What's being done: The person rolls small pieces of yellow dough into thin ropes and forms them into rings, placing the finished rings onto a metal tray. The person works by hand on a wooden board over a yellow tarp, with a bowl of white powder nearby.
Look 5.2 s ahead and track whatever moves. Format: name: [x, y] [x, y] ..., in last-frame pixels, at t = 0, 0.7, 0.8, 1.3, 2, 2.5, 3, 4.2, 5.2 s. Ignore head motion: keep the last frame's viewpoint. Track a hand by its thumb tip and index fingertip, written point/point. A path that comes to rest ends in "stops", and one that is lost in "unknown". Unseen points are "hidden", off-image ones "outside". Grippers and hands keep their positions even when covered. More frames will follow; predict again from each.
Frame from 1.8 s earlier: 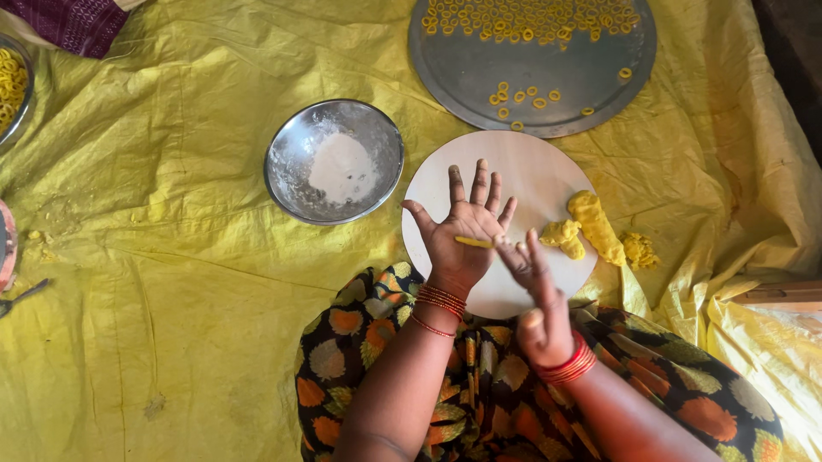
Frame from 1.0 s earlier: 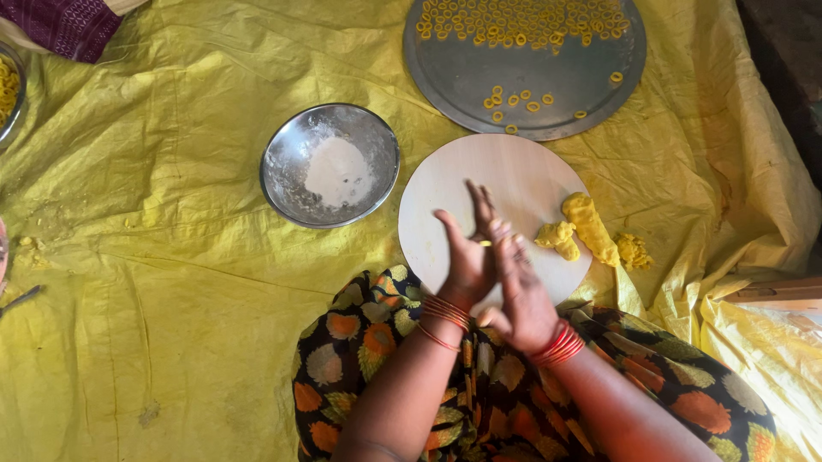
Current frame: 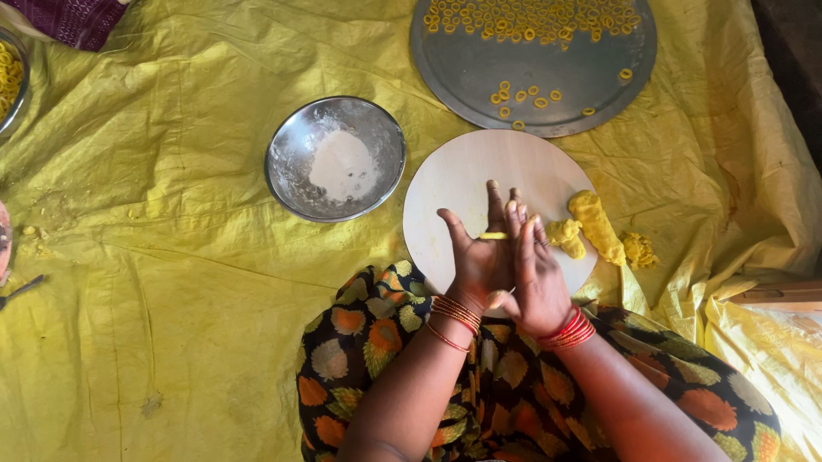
thin yellow dough rope (ring): [497, 236] [478, 251] [497, 249] [478, 245] [501, 241] [502, 238] [493, 241] [472, 242] [473, 237]
left hand: [436, 211]/[495, 183] [428, 207]/[473, 167] [447, 212]/[495, 180] [422, 209]/[473, 171] [462, 209]/[490, 173] [449, 213]/[490, 176] [437, 215]/[491, 181] [402, 203]/[455, 170] [402, 198]/[454, 167]
right hand: [487, 307]/[527, 220] [472, 334]/[501, 247] [487, 315]/[521, 228] [474, 315]/[496, 231] [496, 289]/[507, 220] [497, 282]/[515, 209] [493, 291]/[511, 214] [474, 324]/[496, 235] [476, 315]/[475, 250]

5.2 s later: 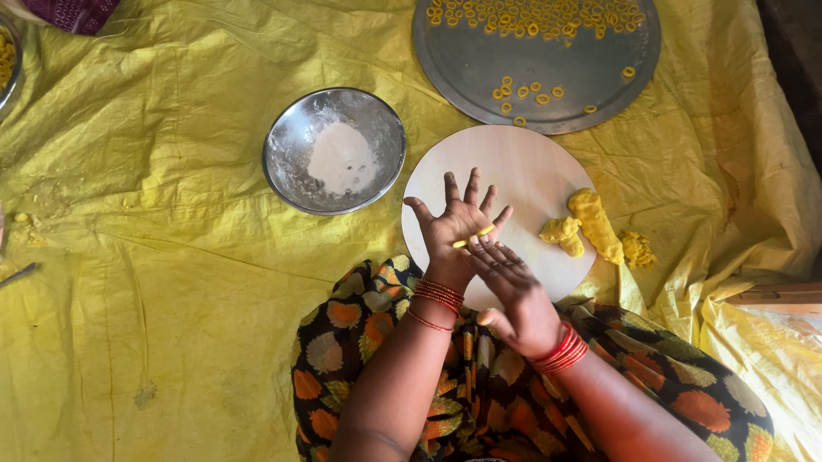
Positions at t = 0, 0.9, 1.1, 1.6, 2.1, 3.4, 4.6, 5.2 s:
thin yellow dough rope (ring): [474, 236] [474, 241] [475, 242] hidden hidden [485, 242] [478, 247] [490, 262]
left hand: [403, 196]/[455, 165] [453, 207]/[500, 178] [403, 192]/[443, 158] [445, 208]/[489, 183] [463, 209]/[510, 180] [432, 202]/[497, 173] [418, 196]/[474, 169] [431, 198]/[495, 174]
right hand: [477, 315]/[476, 250] [477, 308]/[498, 225] [461, 337]/[467, 251] [474, 305]/[491, 225] [481, 296]/[504, 219] [484, 295]/[516, 215] [489, 303]/[500, 235] [516, 263]/[514, 244]

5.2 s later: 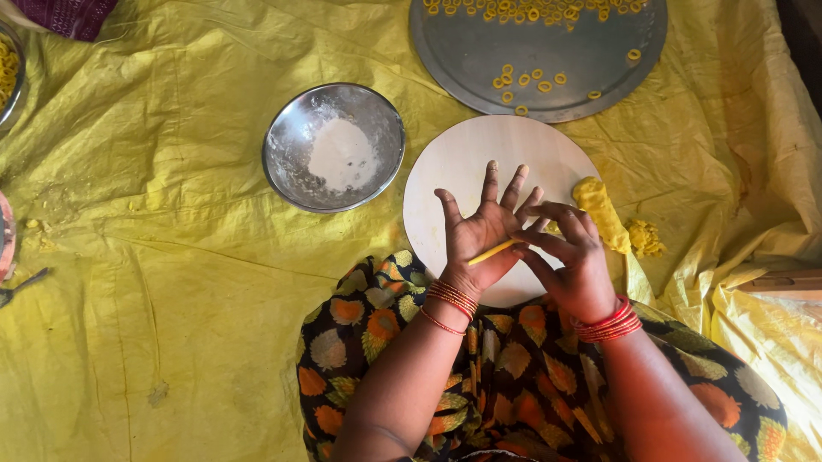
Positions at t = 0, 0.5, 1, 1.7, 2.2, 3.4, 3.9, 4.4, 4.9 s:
thin yellow dough rope (ring): [495, 250] [543, 233] [545, 242] [533, 214] [545, 213] [548, 228] [543, 240] [539, 246] [538, 236]
left hand: [433, 188]/[497, 160] [534, 232]/[543, 237] [540, 240]/[546, 242] [518, 206]/[524, 194] [522, 210]/[528, 202] [537, 224]/[541, 216] [538, 233]/[541, 215] [536, 237]/[537, 217] [537, 231]/[535, 209]
right hand: [521, 250]/[518, 231] [549, 242]/[554, 226] [556, 244]/[553, 232] [545, 239]/[540, 226] [575, 224]/[566, 214] [562, 224]/[563, 218] [557, 233]/[574, 206] [552, 237]/[553, 221] [561, 240]/[583, 199]

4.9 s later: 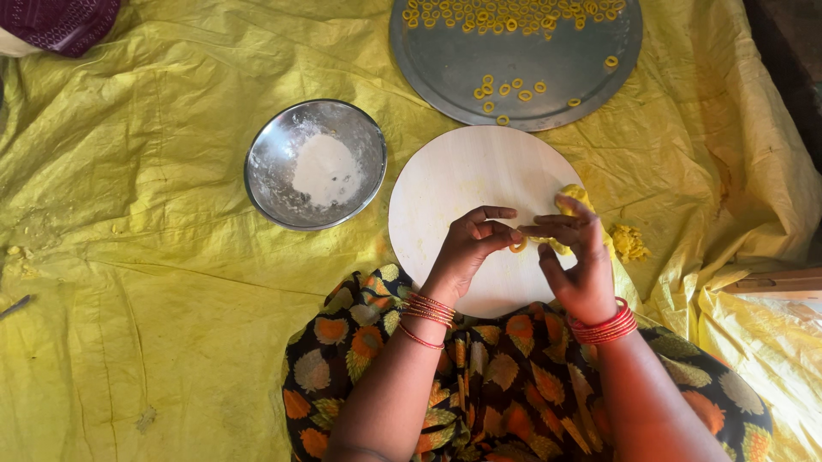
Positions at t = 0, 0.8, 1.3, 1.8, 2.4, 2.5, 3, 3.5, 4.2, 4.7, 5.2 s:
thin yellow dough rope (ring): [518, 244] [522, 237] [520, 243] [518, 243] [516, 239] [512, 233] [476, 227] [515, 119] [559, 92] stops
knobbly yellow dough lump: [555, 241] [555, 241] [555, 241] [555, 241] [555, 241] [555, 241] [555, 241] [555, 241] [555, 241] [559, 240] [539, 250]
left hand: [517, 239]/[516, 217] [516, 236]/[516, 223] [520, 236]/[518, 233] [514, 233]/[512, 222] [516, 233]/[517, 224] [510, 230]/[513, 222] [469, 213]/[480, 213] [474, 98]/[477, 119] [461, 210]/[454, 196] [479, 226]/[477, 213] [528, 248]/[503, 219]
right hand: [540, 248]/[559, 207] [532, 241]/[533, 225] [531, 241]/[530, 226] [531, 243]/[530, 228] [531, 238]/[531, 228] [537, 234]/[535, 226] [603, 208]/[594, 203] [662, 201]/[653, 194] [585, 215]/[588, 199] [560, 239]/[571, 220] [563, 243]/[561, 237]

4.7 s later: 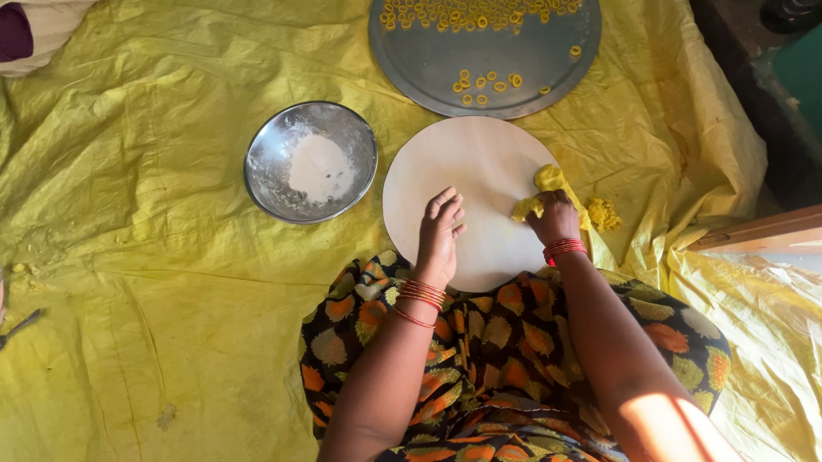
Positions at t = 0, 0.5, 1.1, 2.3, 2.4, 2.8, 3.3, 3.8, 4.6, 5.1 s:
knobbly yellow dough lump: [529, 209] [513, 216] [501, 207] [547, 147] [547, 147] [547, 147] [547, 147] [547, 147] [547, 150] [537, 148]
small yellow dough piece: hidden hidden [588, 171] [547, 183] [531, 192] [505, 207] [516, 207] [604, 156] [605, 156] [594, 152]
left hand: [458, 200]/[455, 190] [503, 218]/[479, 197] [518, 207]/[483, 191] [540, 182]/[533, 178] [530, 200]/[520, 192] [502, 202]/[499, 196] [503, 205]/[506, 196] [504, 189]/[500, 182] [538, 166]/[547, 142] [539, 165]/[545, 144]
right hand: [531, 213]/[539, 195] [533, 214]/[532, 209] [594, 172]/[593, 168] [555, 186]/[552, 172] [531, 203]/[531, 180] [507, 218]/[513, 191] [526, 208]/[531, 186] [613, 164]/[614, 152] [614, 159]/[611, 147] [599, 150]/[596, 146]

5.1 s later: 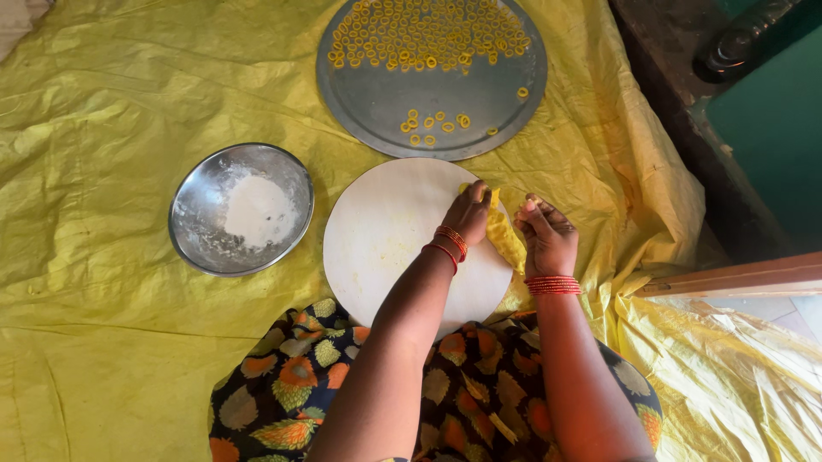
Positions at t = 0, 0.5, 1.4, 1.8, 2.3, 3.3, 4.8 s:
small yellow dough piece: [528, 205] [523, 206] hidden hidden [373, 326] [388, 311] [386, 292]
left hand: [482, 208]/[489, 187] [483, 221]/[488, 190] [371, 224]/[382, 190] [370, 269]/[410, 230] [305, 267]/[334, 215] [332, 263]/[372, 223] [331, 259]/[388, 219]
right hand: [532, 204]/[530, 199] [530, 205]/[532, 195] [413, 316]/[412, 280] [397, 320]/[411, 244] [380, 398]/[381, 314] [381, 373]/[390, 278] [406, 311]/[394, 289]

